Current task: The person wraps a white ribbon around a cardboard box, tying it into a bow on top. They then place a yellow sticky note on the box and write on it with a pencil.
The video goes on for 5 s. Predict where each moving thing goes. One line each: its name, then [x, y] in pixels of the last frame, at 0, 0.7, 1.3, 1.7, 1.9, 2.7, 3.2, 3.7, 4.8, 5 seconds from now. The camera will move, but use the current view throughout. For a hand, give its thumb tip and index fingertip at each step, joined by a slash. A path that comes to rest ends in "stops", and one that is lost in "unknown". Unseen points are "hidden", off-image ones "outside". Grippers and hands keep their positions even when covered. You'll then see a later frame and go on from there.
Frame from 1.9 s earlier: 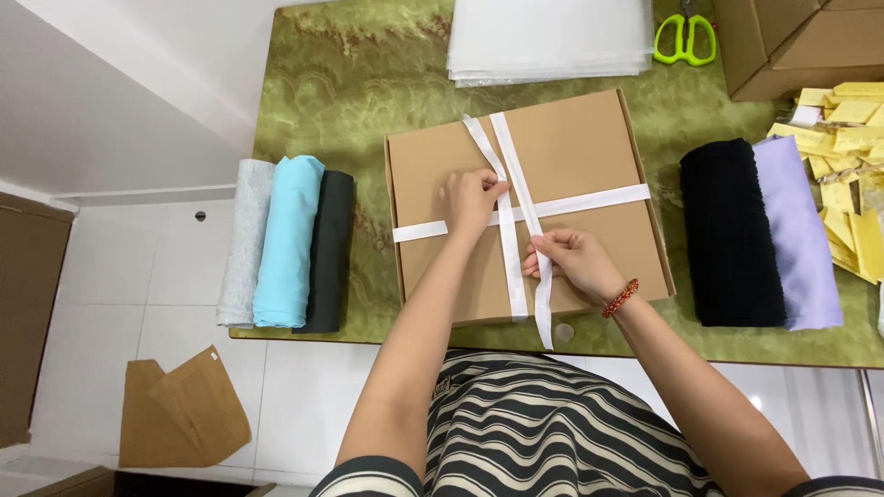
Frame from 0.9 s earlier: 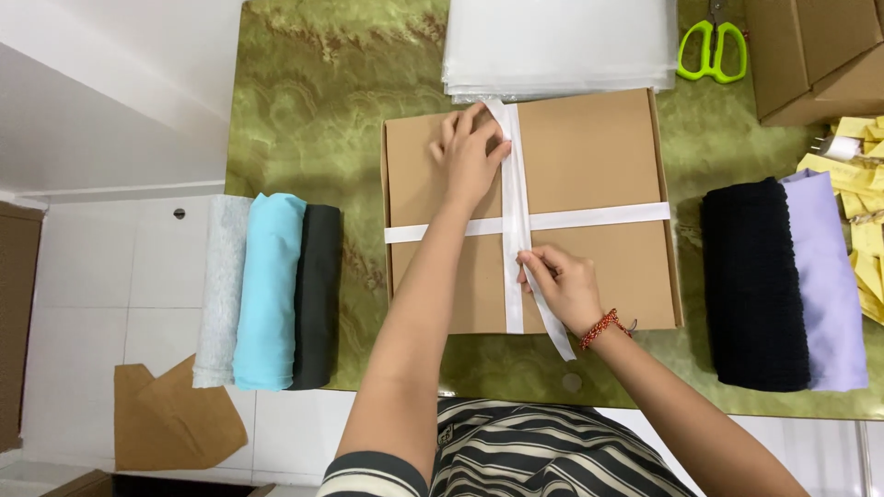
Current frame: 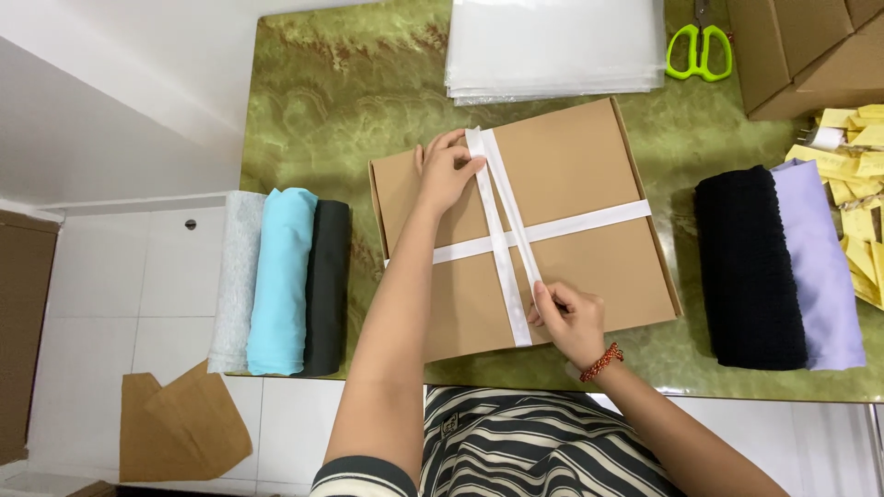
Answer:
white ribbon: [508, 239] [500, 229] [486, 211] [487, 210] [487, 211] [485, 208] [487, 208] [492, 207] [497, 215] [495, 214]
left hand: [486, 161]/[476, 163] [475, 145]/[464, 147] [460, 119]/[449, 116] [460, 117]/[458, 110] [459, 116]/[459, 112] [495, 181]/[486, 164] [470, 197]/[481, 192] [500, 224]/[495, 221] [496, 251]/[471, 221] [495, 251]/[473, 221]
right hand: [535, 285]/[532, 311] [525, 278]/[533, 302] [501, 274]/[506, 288] [505, 290]/[516, 295] [503, 296]/[516, 299] [499, 136]/[503, 136] [495, 152]/[500, 153] [497, 180]/[502, 175] [538, 299]/[535, 303] [534, 308]/[533, 308]

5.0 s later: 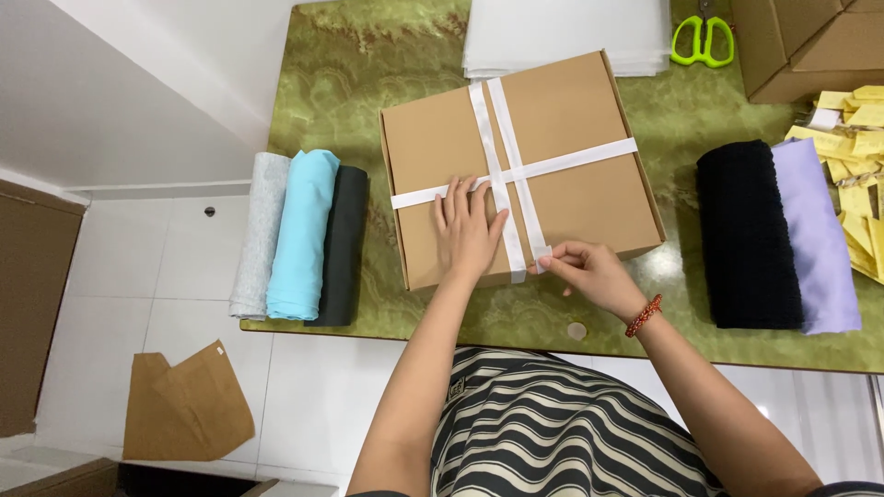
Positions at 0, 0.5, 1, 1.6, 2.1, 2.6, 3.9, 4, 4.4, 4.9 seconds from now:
left hand: [506, 214]/[486, 184] [506, 211]/[485, 182] [505, 209]/[481, 179] [501, 194]/[499, 183] [487, 203]/[476, 203] [473, 172]/[471, 162] [496, 132]/[490, 132] [491, 125]/[486, 126] [485, 119]/[479, 120] [537, 199]/[511, 186]
right hand: [541, 261]/[539, 264] [531, 206]/[529, 226] [489, 166]/[495, 162] [515, 232]/[523, 220] [516, 202]/[512, 204] [521, 204]/[516, 216] [486, 55]/[485, 57] [483, 48]/[485, 52] [486, 132]/[485, 129] [488, 131]/[489, 133]

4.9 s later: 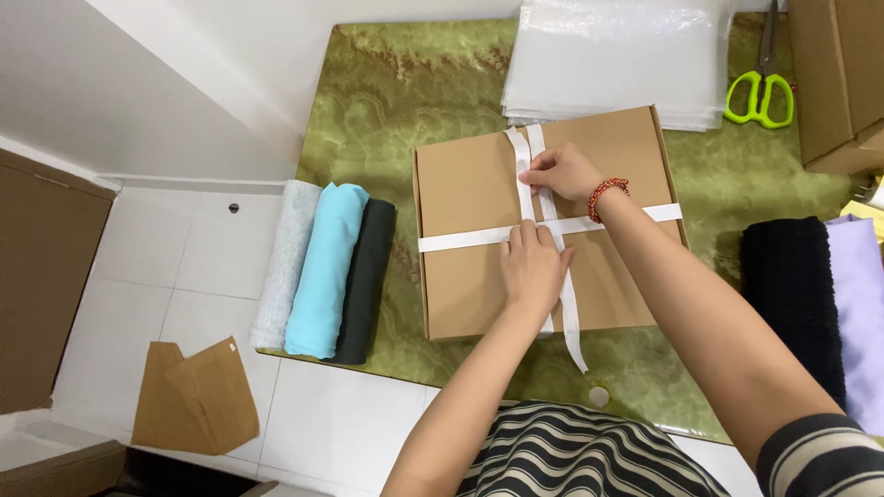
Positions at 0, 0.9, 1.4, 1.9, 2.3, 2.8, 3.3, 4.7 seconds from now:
white ribbon: [540, 225] [548, 226] [546, 232] [563, 251] [565, 261] [561, 262] [557, 261] [551, 282]
flat brown cardboard box: [550, 228] [550, 228] [550, 228] [565, 250] [569, 256] [566, 257] [566, 257] [559, 282]
left hand: [570, 253]/[544, 238] [561, 242]/[552, 239] [556, 253]/[549, 251] [541, 258]/[565, 250] [548, 273]/[563, 262] [556, 271]/[562, 265] [551, 274]/[559, 268] [543, 286]/[558, 277]
right hand: [524, 178]/[525, 180] [525, 180]/[527, 176] [538, 174]/[539, 179] [594, 211]/[593, 218] [637, 240]/[632, 235] [624, 255]/[630, 253] [601, 269]/[613, 268] [604, 299]/[595, 310]

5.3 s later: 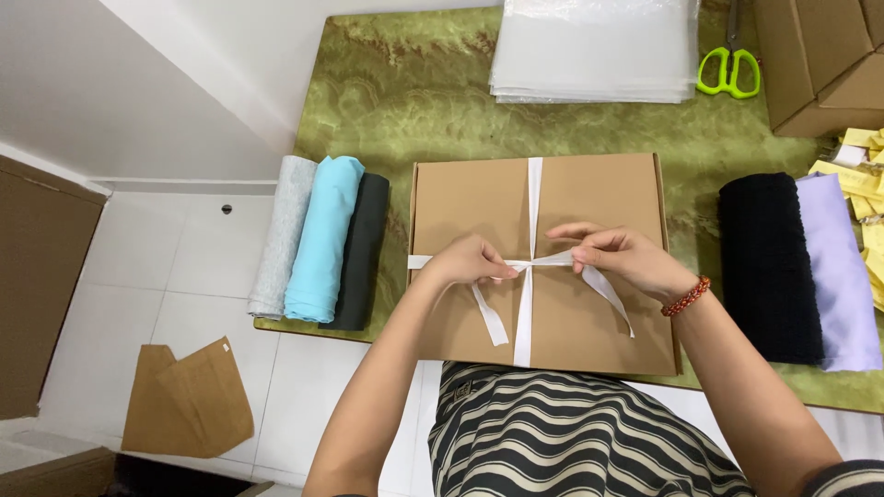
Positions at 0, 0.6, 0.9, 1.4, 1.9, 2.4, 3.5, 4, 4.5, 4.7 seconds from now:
white ribbon: [530, 262] [541, 261] [556, 262] [559, 270] [560, 271] [557, 267] [557, 264] [558, 267] [565, 280] [564, 278]
flat brown cardboard box: [539, 262] [545, 262] [563, 262] stops
left hand: [512, 277]/[507, 276] [539, 237]/[539, 257] [552, 220]/[556, 244] [566, 250]/[567, 264] [564, 252]/[567, 258] [556, 264]/[567, 251] [568, 266]/[571, 252] [567, 268]/[568, 255] [574, 284]/[580, 283] [564, 277]/[573, 273]
right hand: [575, 256]/[574, 275] [574, 230]/[569, 253] [581, 230]/[572, 252] [575, 254]/[572, 274] [578, 257]/[569, 261] [563, 265]/[549, 260] [566, 273]/[570, 259] [568, 280]/[573, 262] [580, 273]/[589, 251] [579, 268]/[586, 248]

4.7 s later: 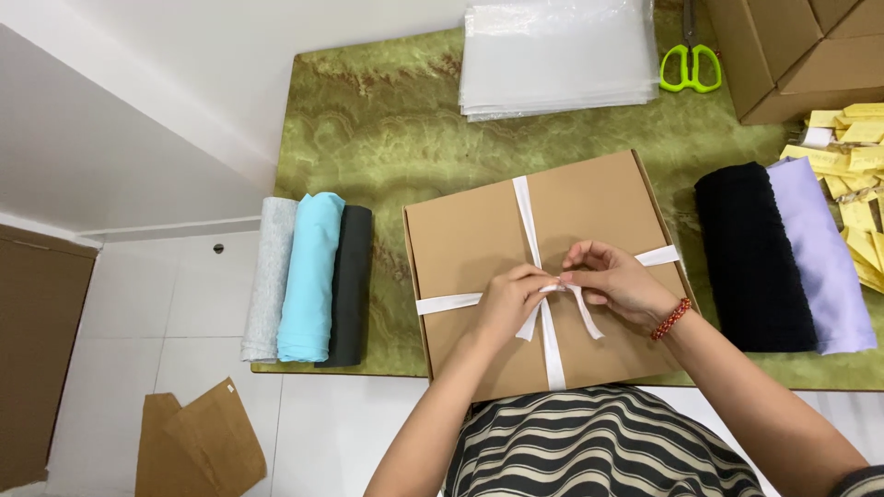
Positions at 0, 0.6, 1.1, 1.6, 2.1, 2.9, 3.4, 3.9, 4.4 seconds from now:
left hand: [549, 290]/[558, 284] [545, 286]/[556, 281] [514, 294]/[515, 289] [519, 283]/[517, 295] [556, 262]/[542, 231] [509, 279]/[506, 267] [512, 285]/[511, 281] [509, 275]/[504, 270] [509, 276]/[502, 261]
right hand: [563, 279]/[567, 259] [561, 287]/[556, 285] [584, 273]/[584, 271] [577, 256]/[569, 248] [529, 319]/[561, 324] [581, 274]/[585, 261] [585, 252]/[583, 238] [592, 255]/[587, 243] [594, 257]/[589, 247]

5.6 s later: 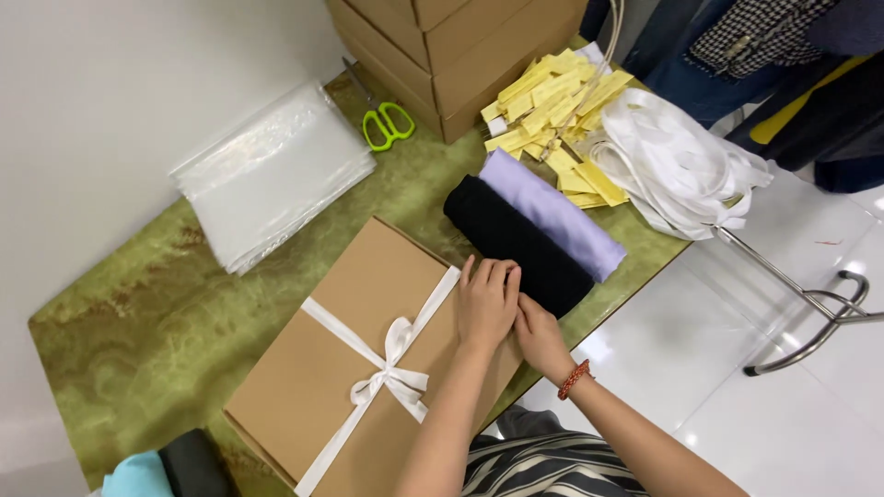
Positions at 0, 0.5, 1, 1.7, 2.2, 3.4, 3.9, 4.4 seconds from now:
yellow sticky note: hidden hidden [596, 181] [593, 182] [597, 182] [488, 240] [494, 258] [473, 258]
left hand: [520, 269]/[515, 269] [518, 282]/[506, 290] [499, 281]/[491, 286] [500, 279]/[492, 290] [500, 280]/[491, 292] [472, 254]/[477, 255] [476, 269]/[481, 265] [456, 266]/[455, 273]
right hand: [517, 309]/[505, 290] [503, 315]/[497, 291] [589, 208]/[584, 201] [599, 208]/[603, 197] [607, 207]/[615, 194] [560, 232]/[562, 207] [569, 204]/[573, 202] [567, 211]/[576, 216]

